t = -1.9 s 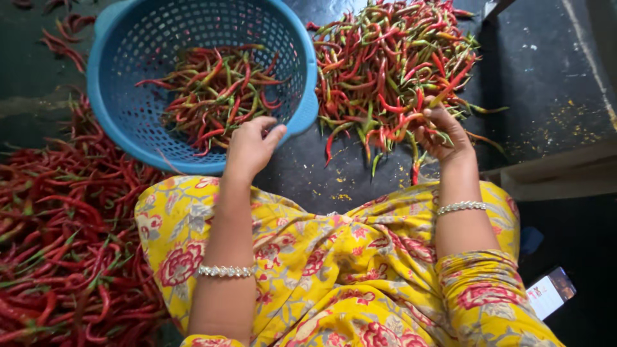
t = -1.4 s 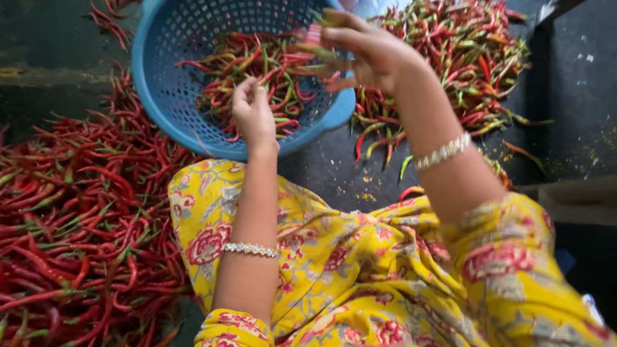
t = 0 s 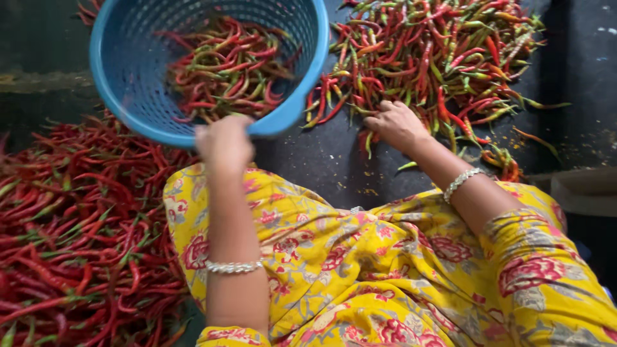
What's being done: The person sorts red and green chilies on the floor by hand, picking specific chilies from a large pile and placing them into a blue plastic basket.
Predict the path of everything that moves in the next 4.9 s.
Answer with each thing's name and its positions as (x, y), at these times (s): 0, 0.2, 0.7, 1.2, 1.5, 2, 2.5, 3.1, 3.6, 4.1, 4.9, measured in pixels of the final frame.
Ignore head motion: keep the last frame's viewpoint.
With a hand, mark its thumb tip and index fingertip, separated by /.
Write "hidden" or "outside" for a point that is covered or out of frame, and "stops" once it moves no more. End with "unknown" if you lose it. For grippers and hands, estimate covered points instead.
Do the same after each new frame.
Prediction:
blue plastic basket: (209, 48) (204, 55) (180, 59) (191, 42) (215, 85) stops
handful of red and green chilies: (371, 130) (371, 130) (339, 122) (434, 20) (279, 30) hidden hidden hidden hidden hidden hidden
small bunch of red and green chilies: hidden hidden hidden hidden hidden hidden hidden hidden hidden (438, 89) (466, 121)
left hand: (241, 135)/(252, 122) (254, 159)/(252, 143) (283, 150)/(282, 119) (280, 110)/(264, 120) (341, 123)/(349, 111) (345, 129)/(344, 127) (336, 141)/(332, 139) (341, 140)/(331, 132) (337, 140)/(344, 135) (360, 162)/(350, 153) (370, 153)/(366, 155)
right hand: (376, 131)/(374, 126) (375, 134)/(374, 124) (343, 131)/(324, 116) (421, 18)/(426, 15) (331, 7)/(328, 8) (407, 168)/(399, 154) (462, 117)/(468, 104) (434, 134)/(441, 111) (427, 129)/(427, 117) (436, 106)/(425, 102) (455, 125)/(447, 124)

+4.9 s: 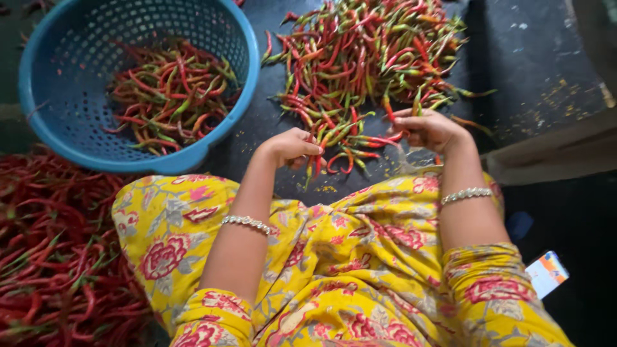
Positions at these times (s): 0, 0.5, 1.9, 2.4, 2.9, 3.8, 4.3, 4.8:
small bunch of red and green chilies: (409, 116) (408, 112) (374, 124) (385, 115) (370, 128) (370, 120) hidden hidden
small bunch of red and green chilies: (313, 159) (313, 137) (325, 142) (323, 125) (322, 116) (191, 84) hidden hidden
left hand: (320, 150)/(317, 153) (315, 119)/(322, 124) (332, 149)/(326, 150) (340, 128)/(336, 131) (339, 110)/(341, 111) (163, 69)/(170, 65) (168, 105)/(156, 89) (318, 138)/(325, 134)
right hand: (399, 120)/(392, 119) (401, 133)/(404, 121) (368, 142)/(371, 126) (374, 127)/(372, 122) (373, 107)/(372, 115) (375, 92)/(370, 94) (265, 60)/(262, 39) (340, 152)/(348, 133)

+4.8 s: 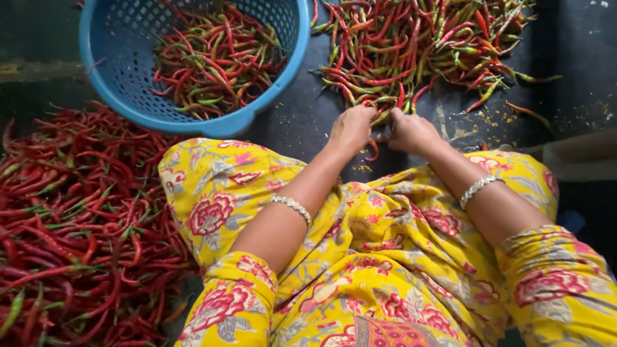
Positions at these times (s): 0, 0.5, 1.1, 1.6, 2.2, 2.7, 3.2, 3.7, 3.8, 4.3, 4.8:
small bunch of red and green chilies: (382, 120) (366, 141) (436, 89) (422, 96) (461, 76) (411, 106) (417, 152) (412, 109) (400, 118) (447, 114) (287, 7)
small bunch of red and green chilies: hidden hidden hidden (339, 143) (343, 146) (330, 120) (336, 129) (341, 145) (344, 143) (366, 122) outside
left hand: (365, 120)/(373, 117) (330, 96)/(324, 89) (364, 117)/(363, 115) (329, 90)/(334, 77) (340, 139)/(328, 134) (322, 98)/(329, 105) (326, 98)/(334, 100) (344, 134)/(336, 129) (348, 132)/(337, 129) (368, 127)/(359, 125) (187, 8)/(205, 3)
right hand: (383, 137)/(393, 119) (362, 160)/(368, 147) (431, 97)/(439, 84) (414, 101)/(422, 103) (449, 78)/(445, 79) (411, 111)/(418, 104) (410, 152)/(425, 143) (399, 118)/(414, 114) (393, 133)/(408, 123) (451, 94)/(444, 91) outside

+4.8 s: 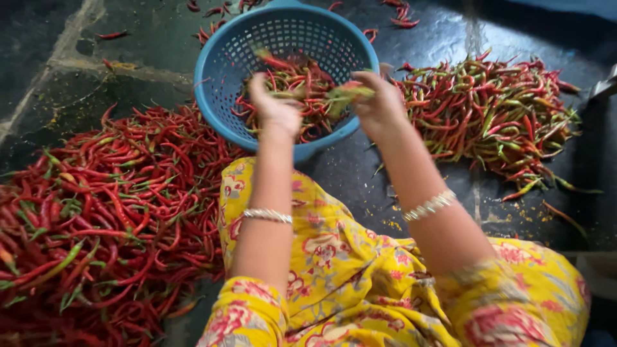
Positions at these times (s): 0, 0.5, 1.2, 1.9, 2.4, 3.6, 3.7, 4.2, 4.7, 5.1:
small bunch of mostly red chilies: hidden hidden hidden hidden (381, 209) (381, 207) (399, 184) (424, 173) (412, 187) (443, 179)
small bunch of red and green chilies: hidden hidden hidden hidden hidden (356, 169) (356, 169) (359, 180) (357, 178) (365, 179)
left hand: (272, 85)/(285, 82) (274, 92)/(278, 88) (290, 98)/(299, 96) (309, 111)/(324, 108) (340, 169)/(345, 167) (353, 173)/(354, 170) (352, 173)/(354, 169) (359, 183)/(355, 176) (357, 184)/(348, 182) (360, 177)/(361, 174)
right hand: (362, 74)/(358, 73) (385, 200)/(377, 176) (370, 204)/(372, 170) (420, 190)/(415, 177) (390, 217)/(383, 209) (386, 213)/(389, 206) (398, 191)/(400, 186) (422, 181)/(423, 177) (399, 201)/(418, 194) (435, 185)/(432, 179)

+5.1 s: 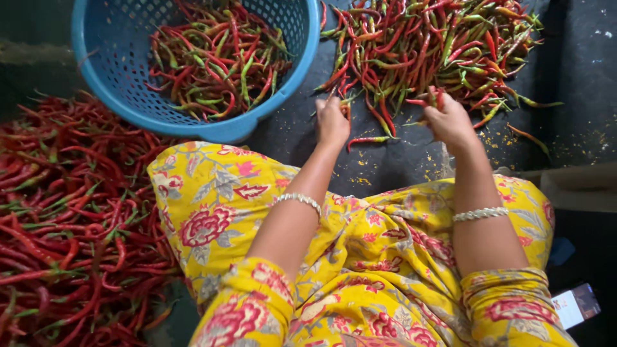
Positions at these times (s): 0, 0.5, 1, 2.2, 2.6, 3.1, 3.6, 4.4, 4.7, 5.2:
small bunch of mostly red chilies: (434, 99) (366, 138) (377, 113) (386, 63) hidden hidden hidden hidden hidden hidden
small bunch of red and green chilies: (345, 108) (348, 92) (330, 104) (245, 41) hidden hidden hidden hidden hidden hidden
small bunch of mostly red chilies: hidden hidden hidden hidden hidden hidden hidden (370, 107) (387, 99) (374, 122)
small bunch of red and green chilies: hidden hidden hidden hidden hidden hidden hidden (361, 126) (355, 123) (343, 118)
left hand: (339, 107)/(340, 103) (351, 99)/(342, 106) (325, 107)/(323, 105) (256, 30)/(247, 31) outside outside (340, 89)/(349, 80) (348, 136)/(348, 137) (344, 139)/(347, 135) (335, 97)/(338, 93)
right hand: (424, 108)/(421, 100) (372, 151)/(370, 136) (374, 126)/(383, 108) (380, 54)/(374, 56) outside (363, 104)/(357, 82) (410, 109)/(406, 102) (372, 115)/(374, 97) (405, 101)/(403, 93) (371, 128)/(374, 118)

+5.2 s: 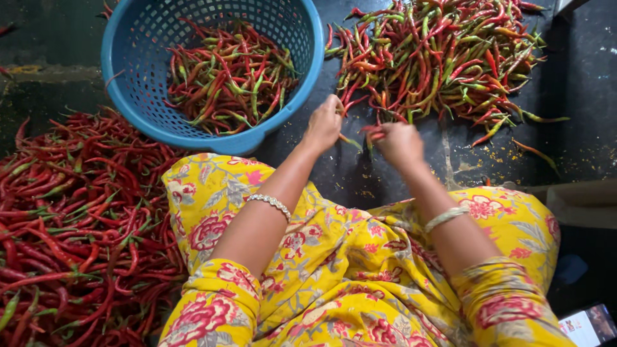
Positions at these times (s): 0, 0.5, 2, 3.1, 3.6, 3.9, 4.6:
small bunch of mostly red chilies: (375, 133) (413, 109) (439, 116) hidden hidden hidden hidden
small bunch of red and green chilies: (345, 130) (345, 130) (385, 137) hidden hidden hidden hidden
few red and green chilies: hidden hidden hidden hidden (353, 128) (363, 133) (349, 148)
left hand: (336, 111)/(339, 108) (342, 148)/(345, 148) (372, 135)/(372, 136) (224, 17)/(230, 14) (281, 32)/(280, 17) (346, 85)/(351, 75) (325, 141)/(326, 135)
right hand: (372, 139)/(375, 129) (397, 120)/(401, 108) (443, 96)/(445, 96) (402, 40)/(405, 11) (371, 146)/(363, 132) (425, 122)/(422, 102) (362, 156)/(356, 148)

